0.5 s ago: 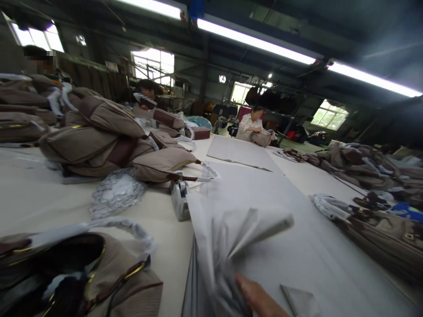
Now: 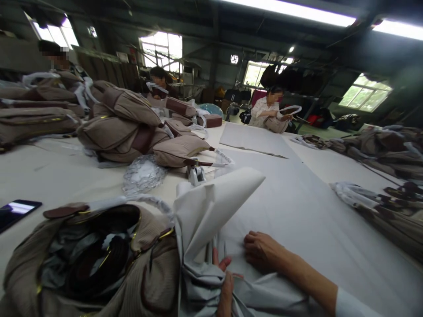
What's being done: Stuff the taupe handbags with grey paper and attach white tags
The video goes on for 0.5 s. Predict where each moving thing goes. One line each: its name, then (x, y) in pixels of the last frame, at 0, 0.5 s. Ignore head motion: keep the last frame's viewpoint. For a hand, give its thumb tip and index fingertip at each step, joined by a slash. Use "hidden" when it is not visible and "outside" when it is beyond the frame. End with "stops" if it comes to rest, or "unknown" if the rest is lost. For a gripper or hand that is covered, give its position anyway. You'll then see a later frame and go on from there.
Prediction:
grey stuffing paper sheet: (254, 242) (249, 250)
left hand: (234, 260)/(225, 248) (227, 263)/(214, 254)

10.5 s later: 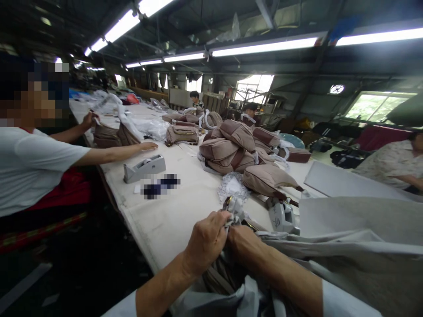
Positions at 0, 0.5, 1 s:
taupe handbag with gold zippers: (221, 282) (227, 278) (217, 272)
grey stuffing paper sheet: (304, 255) (323, 264) hidden
left hand: (218, 227)/(230, 217) (217, 231)/(220, 237) (206, 229)/(206, 230)
right hand: (228, 242)/(222, 243) (229, 255)/(222, 250) unknown

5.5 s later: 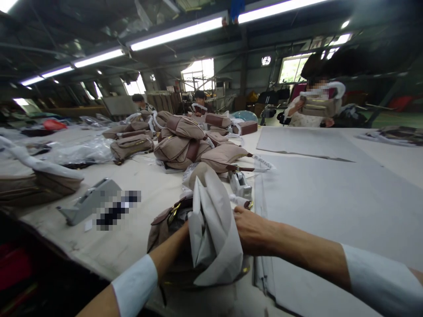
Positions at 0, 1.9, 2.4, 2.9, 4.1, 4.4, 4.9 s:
taupe handbag with gold zippers: hidden (208, 268) (212, 262) (208, 263) (216, 257) (215, 266) (213, 265)
grey stuffing paper sheet: hidden (232, 239) (219, 240) (207, 241) (211, 236) (212, 242) (210, 241)

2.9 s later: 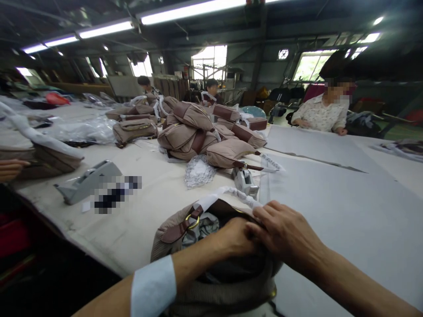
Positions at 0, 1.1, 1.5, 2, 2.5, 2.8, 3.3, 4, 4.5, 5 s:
taupe handbag with gold zippers: (213, 269) (220, 261) (219, 271) (217, 270) (221, 263) (222, 266) (223, 267) (217, 258) (207, 267) (203, 271)
grey stuffing paper sheet: (211, 242) (216, 238) (217, 243) (215, 243) (226, 236) (226, 239) (222, 240) (198, 231) (196, 243) (196, 247)
left hand: (268, 240)/(265, 234) (172, 266)/(175, 261) (170, 285)/(185, 264) (181, 267)/(173, 259) (201, 256)/(210, 241) (199, 268)/(208, 240) (194, 260)/(197, 248) (250, 267)/(245, 244) (267, 254)/(263, 251) (278, 255)/(272, 252)
right hand: (249, 231)/(255, 230) (274, 244)/(263, 243) (263, 258)/(267, 262) (270, 263)/(273, 265) unknown

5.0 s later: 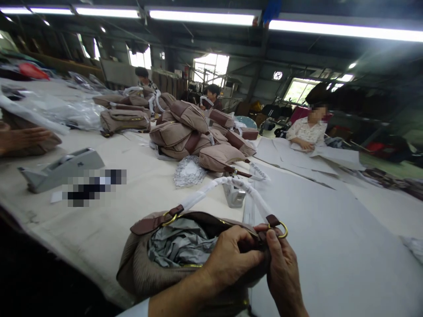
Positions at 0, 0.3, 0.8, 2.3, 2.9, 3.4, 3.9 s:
taupe handbag with gold zippers: (188, 269) (191, 269) (216, 259) (193, 269) (188, 275) (188, 254) (214, 231)
left hand: (261, 255)/(255, 252) (261, 244)/(261, 255) (201, 237)/(203, 238) (149, 225)/(142, 231) (142, 231)/(135, 234) (130, 195)/(133, 196) (122, 260)/(135, 250)
right hand: (269, 229)/(259, 230) (260, 237)/(256, 230) (269, 226)/(270, 231) (244, 252)/(237, 249) (241, 256)/(233, 254) (241, 260)/(232, 249) (263, 271)/(246, 261)

